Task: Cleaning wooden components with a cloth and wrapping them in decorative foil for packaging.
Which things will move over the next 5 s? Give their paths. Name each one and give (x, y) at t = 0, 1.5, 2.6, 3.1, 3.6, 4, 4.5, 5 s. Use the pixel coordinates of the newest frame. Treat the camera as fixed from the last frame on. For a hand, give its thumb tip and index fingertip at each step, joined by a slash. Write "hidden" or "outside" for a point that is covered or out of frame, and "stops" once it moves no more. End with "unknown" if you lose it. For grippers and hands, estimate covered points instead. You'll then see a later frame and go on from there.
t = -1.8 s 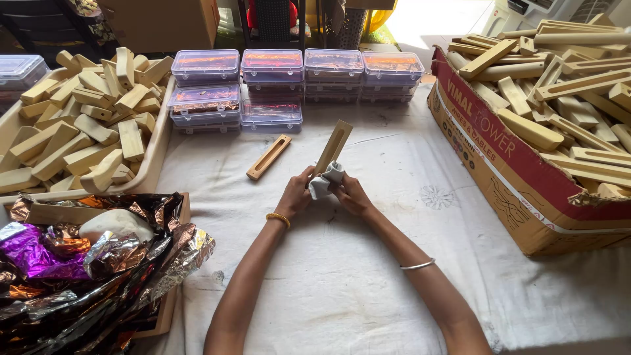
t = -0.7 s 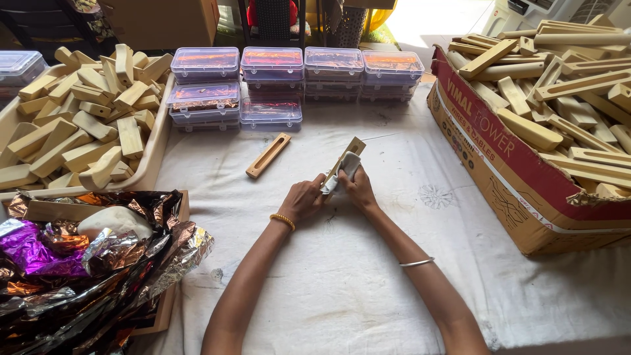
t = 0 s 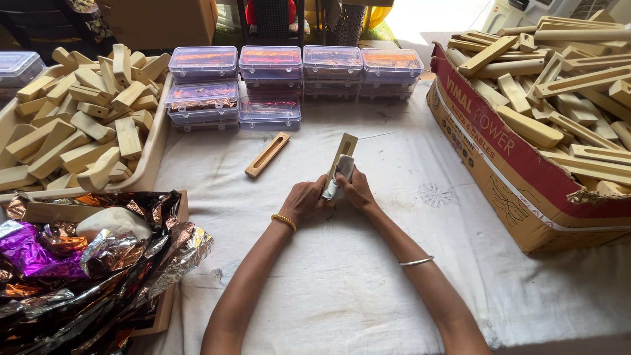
slotted wooden piece: (340, 164) (349, 169) (306, 170) (305, 168) (307, 171) (310, 173) (320, 170) (328, 175)
grey cleaning cloth: (340, 175) (352, 172) (324, 185) (327, 190) (339, 184) (341, 178) (351, 170) (353, 168)
left hand: (328, 192)/(325, 182) (340, 207)/(329, 188) (317, 173)/(317, 168) (314, 170)/(312, 162) (300, 161)/(300, 158) (304, 166)/(301, 163) (309, 171)/(306, 163) (319, 179)/(321, 171)
right hand: (338, 175)/(339, 175) (357, 162)/(346, 163) (321, 191)/(328, 177) (324, 189)/(327, 183) (327, 180)/(335, 186) (333, 174)/(338, 181) (343, 167)/(341, 162) (349, 166)/(360, 145)

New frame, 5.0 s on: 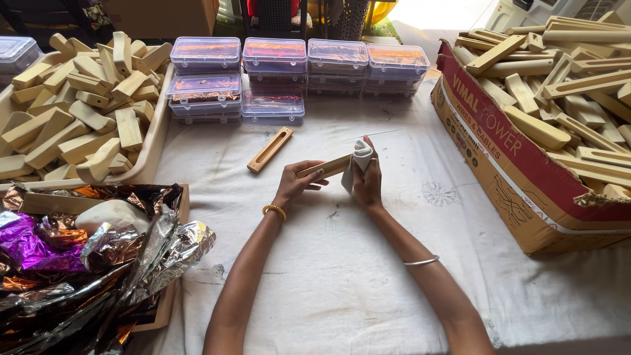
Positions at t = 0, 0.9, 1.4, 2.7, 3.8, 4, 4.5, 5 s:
slotted wooden piece: (331, 167) (325, 163) (325, 160) (329, 160) (329, 152) (346, 158) (352, 169) (356, 165)
grey cleaning cloth: (357, 161) (331, 165) (335, 163) (355, 158) (338, 166) (335, 168) (357, 160) (350, 164)
left hand: (322, 171)/(325, 163) (314, 162)/(318, 160) (314, 162)/(316, 158) (311, 159)/(316, 161) (324, 165)/(325, 168) (336, 187)/(332, 173) (345, 179)/(342, 185) (346, 181)/(337, 192)
right hand: (354, 158)/(365, 137) (336, 170)/(332, 153) (326, 170)/(341, 157) (358, 154)/(362, 147) (343, 165)/(327, 164) (343, 158)/(336, 162) (369, 147)/(359, 153) (359, 149)/(355, 157)

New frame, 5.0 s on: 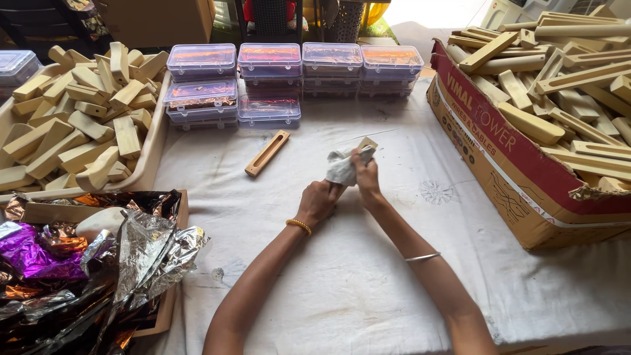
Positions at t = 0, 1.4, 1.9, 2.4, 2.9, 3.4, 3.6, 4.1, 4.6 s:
slotted wooden piece: (352, 167) (361, 182) (351, 161) (370, 170) (369, 172) (365, 167) (368, 165) (362, 162) (340, 163)
grey cleaning cloth: (346, 166) (386, 169) (339, 166) (369, 163) (366, 168) (350, 180) (357, 173) (348, 181) (346, 188)
left hand: (342, 182)/(334, 194) (346, 186)/(347, 199) (335, 184)/(336, 194) (347, 187)/(345, 200) (348, 188)/(343, 204) (340, 191)/(343, 197) (344, 188)/(343, 200) (339, 190)/(343, 194) (319, 155)/(306, 134)
right hand: (355, 151)/(351, 159) (394, 137)/(387, 158) (368, 157)/(347, 150) (371, 142)/(372, 142) (365, 146)/(370, 144) (349, 160)/(352, 158) (353, 153)/(355, 151) (347, 161)/(348, 161) (331, 175)/(333, 175)

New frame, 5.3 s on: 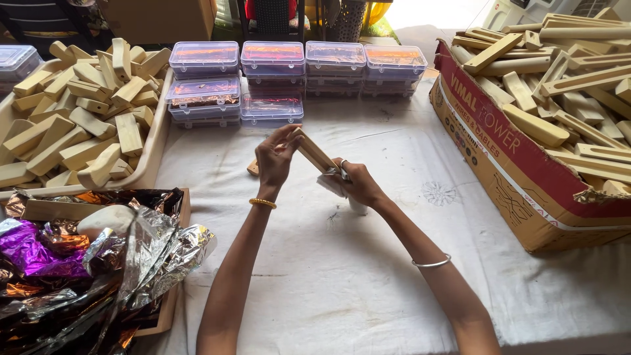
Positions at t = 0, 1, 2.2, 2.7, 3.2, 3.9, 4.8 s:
slotted wooden piece: (319, 158) (324, 164) (333, 183) (328, 176) (334, 181) (328, 142) (329, 165)
slotted wooden piece: (254, 166) (254, 166) (254, 166) (254, 166) (254, 166) hidden (280, 143)
grey cleaning cloth: (338, 186) (334, 166) (340, 173) (365, 166) (327, 184) (361, 160) (429, 153)
left hand: (302, 137)/(299, 124) (313, 145)/(310, 138) (325, 151)/(322, 148) (317, 156)/(309, 147) (332, 157)/(330, 149) (294, 132)/(292, 127) (292, 155)/(284, 140)
right hand: (331, 175)/(328, 165) (336, 169)/(333, 158) (332, 171)/(332, 163) (360, 169)/(365, 159) (322, 176)/(325, 142) (374, 134)/(357, 141) (344, 173)/(345, 181)

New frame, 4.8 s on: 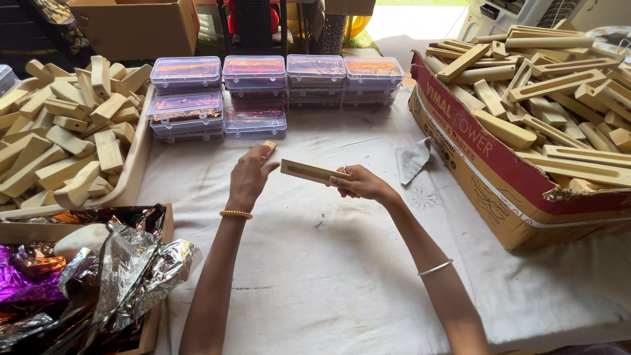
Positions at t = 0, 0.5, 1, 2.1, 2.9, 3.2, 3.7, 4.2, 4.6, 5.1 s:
slotted wooden piece: (314, 174) (337, 149) (312, 181) (309, 179) (315, 173) stops
slotted wooden piece: (264, 153) (315, 185) (311, 190) (308, 188) (314, 182) stops
silver and copper foil sheet: hidden hidden hidden hidden (155, 250) (159, 251) (173, 248) (243, 146) (315, 131) (282, 174)
left hand: (277, 165)/(270, 150) (294, 197)/(295, 167) (293, 191)/(275, 154) (286, 187)/(279, 160) (132, 258)/(95, 198) (128, 275)/(123, 240) (120, 274)/(119, 245) (153, 214)/(105, 149) (285, 152)/(281, 137) (252, 179)/(250, 170)
right hand: (329, 180)/(331, 188) (341, 167)/(342, 158) (324, 190)/(324, 174) (320, 192)/(321, 173) (144, 244)/(134, 199) (188, 248)/(178, 246) (213, 229)/(207, 230) (315, 146)/(312, 136) (371, 122)/(371, 118) (330, 153)/(332, 145)

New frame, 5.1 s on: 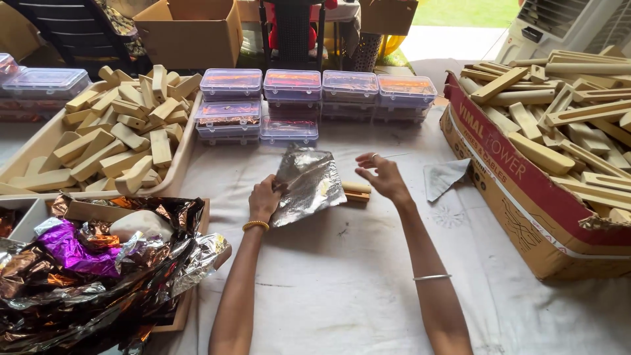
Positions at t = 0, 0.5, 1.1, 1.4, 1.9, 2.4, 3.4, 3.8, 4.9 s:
slotted wooden piece: (350, 186) (342, 186) (339, 187) (333, 194) (359, 190) (355, 165) (338, 190) (339, 188) (339, 196)
slotted wooden piece: (352, 196) (344, 197) (337, 200) (333, 203) (357, 197) (353, 171) (337, 197) (339, 196) (338, 204)
silver and copper foil sheet: (308, 184) (301, 190) (273, 184) (271, 184) (284, 191) (344, 211) (347, 236) stops
left hand: (278, 188)/(277, 178) (311, 195)/(292, 165) (279, 187)/(265, 177) (262, 185)/(261, 176) (289, 191)/(274, 171) (359, 239)/(355, 199) (368, 272)/(364, 225) (332, 192)/(325, 174) (320, 201)/(317, 188)
right hand: (357, 167)/(359, 159) (346, 192)/(347, 181) (347, 201)/(352, 183) (344, 211)/(344, 193) (371, 204)/(370, 190) (368, 185)/(367, 163) (353, 200)/(344, 182) (346, 186)/(351, 176) (351, 203)/(350, 182)

